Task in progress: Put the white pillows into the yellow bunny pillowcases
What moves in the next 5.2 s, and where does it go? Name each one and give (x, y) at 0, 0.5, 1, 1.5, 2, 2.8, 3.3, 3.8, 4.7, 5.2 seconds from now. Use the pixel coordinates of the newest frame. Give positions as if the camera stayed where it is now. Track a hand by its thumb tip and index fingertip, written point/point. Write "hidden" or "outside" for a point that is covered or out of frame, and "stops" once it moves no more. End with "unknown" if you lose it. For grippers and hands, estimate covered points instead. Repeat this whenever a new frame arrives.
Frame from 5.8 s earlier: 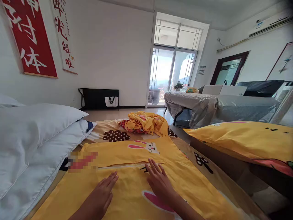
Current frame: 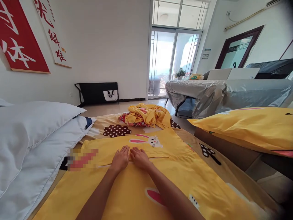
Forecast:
left hand: (127, 156)/(129, 149) (87, 156)/(89, 152) (122, 146)/(120, 141) (95, 147)/(90, 143) (95, 145)/(91, 143) (94, 145)/(91, 143) (137, 146)/(138, 141) (132, 146)/(133, 141) unknown
right hand: (131, 153)/(130, 149) (159, 141)/(160, 136) (132, 143)/(132, 139) (159, 136)/(161, 131) (128, 138)/(129, 136) (152, 139)/(153, 135) (158, 138)/(159, 133) (142, 143)/(141, 139) (185, 157)/(182, 149) (171, 164)/(169, 154)

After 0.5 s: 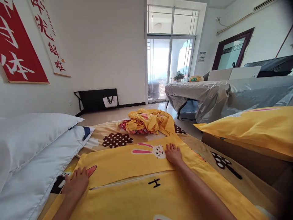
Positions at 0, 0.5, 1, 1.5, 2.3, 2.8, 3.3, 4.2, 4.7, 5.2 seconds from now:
left hand: (85, 173)/(87, 167) (123, 158)/(121, 152) (94, 160)/(89, 155) (94, 158)/(89, 155) (93, 158)/(89, 156) (141, 157)/(141, 151) (135, 157)/(136, 151) unknown
right hand: (165, 150)/(165, 145) (135, 155)/(134, 149) (164, 144)/(165, 137) (131, 149)/(131, 146) (157, 148)/(157, 143) (164, 147)/(164, 140) (146, 153)/(144, 148) (198, 170)/(192, 159) (183, 181)/(179, 167) (178, 186)/(173, 180)

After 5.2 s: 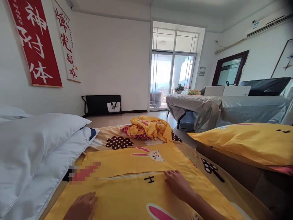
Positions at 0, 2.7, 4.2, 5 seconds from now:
yellow bunny pillowcase: (135, 185) (139, 178) (139, 182) outside
white pillow: (37, 139) (37, 139) hidden (51, 144)
right hand: (169, 181)/(166, 177) (131, 199)/(133, 197) (139, 195)/(136, 196) (85, 135)/(82, 134)

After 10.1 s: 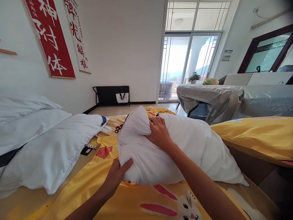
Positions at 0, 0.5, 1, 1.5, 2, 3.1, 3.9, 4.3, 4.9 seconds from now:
yellow bunny pillowcase: (142, 196) (142, 196) (142, 196) (138, 192) (129, 195) (123, 194) (115, 192) (118, 189) (122, 190)
white pillow: (176, 150) (184, 152) (183, 148) (164, 133) (187, 154) (174, 154) (168, 149) (175, 150) (173, 154)
left hand: (132, 158)/(129, 165) (136, 147)/(134, 149) (137, 148)/(138, 154) (138, 186)/(140, 188) (122, 181)/(122, 190) (123, 148)/(123, 147) (120, 138)/(122, 141) (121, 139)/(123, 142) (118, 145)/(120, 145)
right hand: (145, 130)/(145, 124) (134, 170)/(143, 148) (145, 148)/(144, 142) (149, 118)/(149, 117) (132, 148)/(131, 147) (127, 153)/(127, 150) (125, 148)/(124, 147) (126, 150)/(123, 147) (123, 152)/(122, 145)

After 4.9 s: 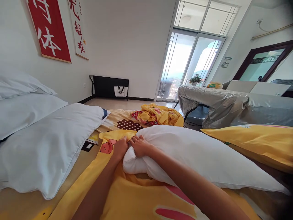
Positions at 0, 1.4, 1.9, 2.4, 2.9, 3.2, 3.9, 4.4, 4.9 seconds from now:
yellow bunny pillowcase: (135, 194) (140, 198) (139, 201) (156, 201) (151, 206) (155, 208) (149, 196) (141, 200) (164, 205)
white pillow: (192, 158) (201, 161) (206, 164) (206, 154) (206, 160) (216, 164) (217, 171) (217, 177) (208, 160)
left hand: (126, 142)/(127, 142) (135, 173)/(132, 178) (135, 169)/(133, 175) (157, 171)/(152, 175) (152, 181)/(149, 182) (167, 174)/(166, 177) (184, 173)/(180, 177) (167, 176)/(161, 180) (188, 168)/(183, 173)
right hand: (133, 151)/(131, 143) (134, 156)/(134, 155) (160, 187)/(146, 171) (151, 156)/(143, 156) (179, 168)/(166, 158) (162, 155)/(154, 156) (158, 159)/(157, 164) (185, 190)/(174, 168) (173, 158)/(170, 162)

